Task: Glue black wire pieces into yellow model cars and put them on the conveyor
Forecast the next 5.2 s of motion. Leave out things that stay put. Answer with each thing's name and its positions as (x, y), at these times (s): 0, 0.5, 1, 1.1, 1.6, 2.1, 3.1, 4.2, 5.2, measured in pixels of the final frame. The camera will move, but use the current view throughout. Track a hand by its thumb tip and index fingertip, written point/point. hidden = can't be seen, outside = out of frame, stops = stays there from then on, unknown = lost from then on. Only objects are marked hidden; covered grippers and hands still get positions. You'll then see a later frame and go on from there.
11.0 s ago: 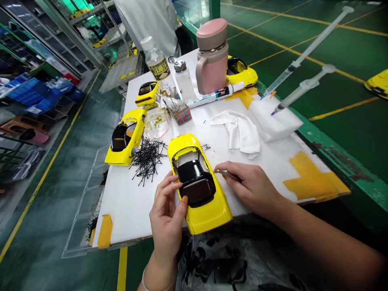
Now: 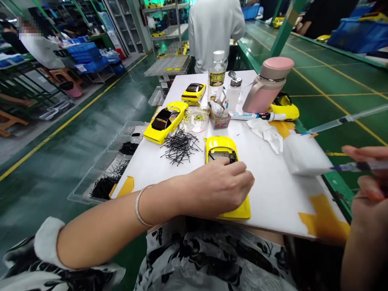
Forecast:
metal tweezers: hidden hidden (348, 227) (316, 216) (285, 197) (284, 198) (330, 189) (354, 165) hidden
syringe with purple needle hub: hidden hidden (275, 215) (263, 210) (245, 198) (246, 199) (278, 196) (286, 176) (281, 176)
left hand: (241, 191)/(241, 184) (228, 182)/(239, 169) (223, 152)/(228, 141) (213, 142)/(218, 136) (189, 136)/(194, 132) (185, 133)/(181, 127) (186, 133)/(183, 122) (191, 134)/(189, 127) (191, 134)/(188, 127)

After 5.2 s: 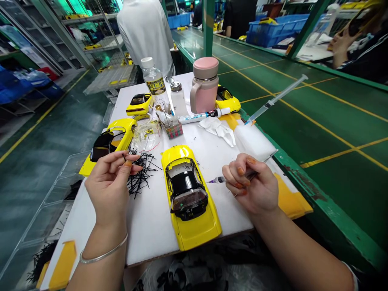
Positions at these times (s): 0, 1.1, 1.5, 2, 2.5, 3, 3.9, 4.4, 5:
metal tweezers: hidden hidden hidden hidden hidden hidden (223, 200) (216, 198) (237, 192)
syringe with purple needle hub: (235, 177) (276, 131) stops
black wire piece: (126, 159) (174, 222) (205, 262) (206, 219) (195, 212) (194, 212) hidden hidden hidden
left hand: (133, 160)/(126, 153) (151, 235)/(165, 232) (198, 266)/(205, 269) (173, 243)/(171, 249) (159, 219)/(157, 212) (162, 213)/(155, 198) (180, 214)/(167, 176) (180, 214)/(165, 178) (181, 209)/(162, 177)

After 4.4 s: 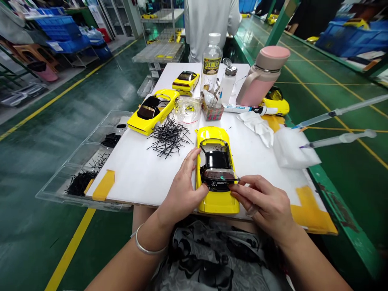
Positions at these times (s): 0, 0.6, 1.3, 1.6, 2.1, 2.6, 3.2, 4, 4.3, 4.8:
metal tweezers: (244, 182) (269, 182) (304, 183) (274, 139) (271, 130) (249, 121) (248, 125) (244, 127) (245, 127) (266, 128)
left hand: (206, 183)/(201, 149) (211, 178)/(197, 147) (206, 179)/(197, 149) (196, 169)/(190, 150) (194, 172)/(191, 156) (194, 173)/(192, 156) (197, 174)/(194, 157) stops
right hand: (236, 191)/(230, 188) (258, 180)/(252, 178) (278, 170)/(265, 170) (257, 142)/(252, 144) (265, 116)/(246, 131) (239, 121)/(237, 123) (236, 127)/(234, 127) (234, 128)/(231, 129) (234, 127)/(231, 129) (244, 134)/(243, 138)

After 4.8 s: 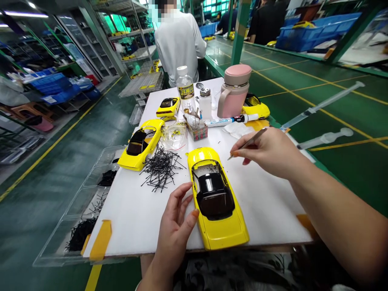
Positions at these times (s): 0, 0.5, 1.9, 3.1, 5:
yellow model car: (141, 143) (141, 143) (141, 143) (141, 143) (126, 136)
metal tweezers: (249, 143) (245, 163) (246, 173) (260, 198) hidden
left hand: (194, 207)/(189, 186) (194, 207)/(188, 187) (196, 209)/(189, 188) (195, 207)/(188, 188) (137, 128)/(127, 122)
right hand: (230, 153)/(231, 157) (234, 173)/(230, 180) (236, 182)/(231, 188) (249, 194)/(235, 183) unknown

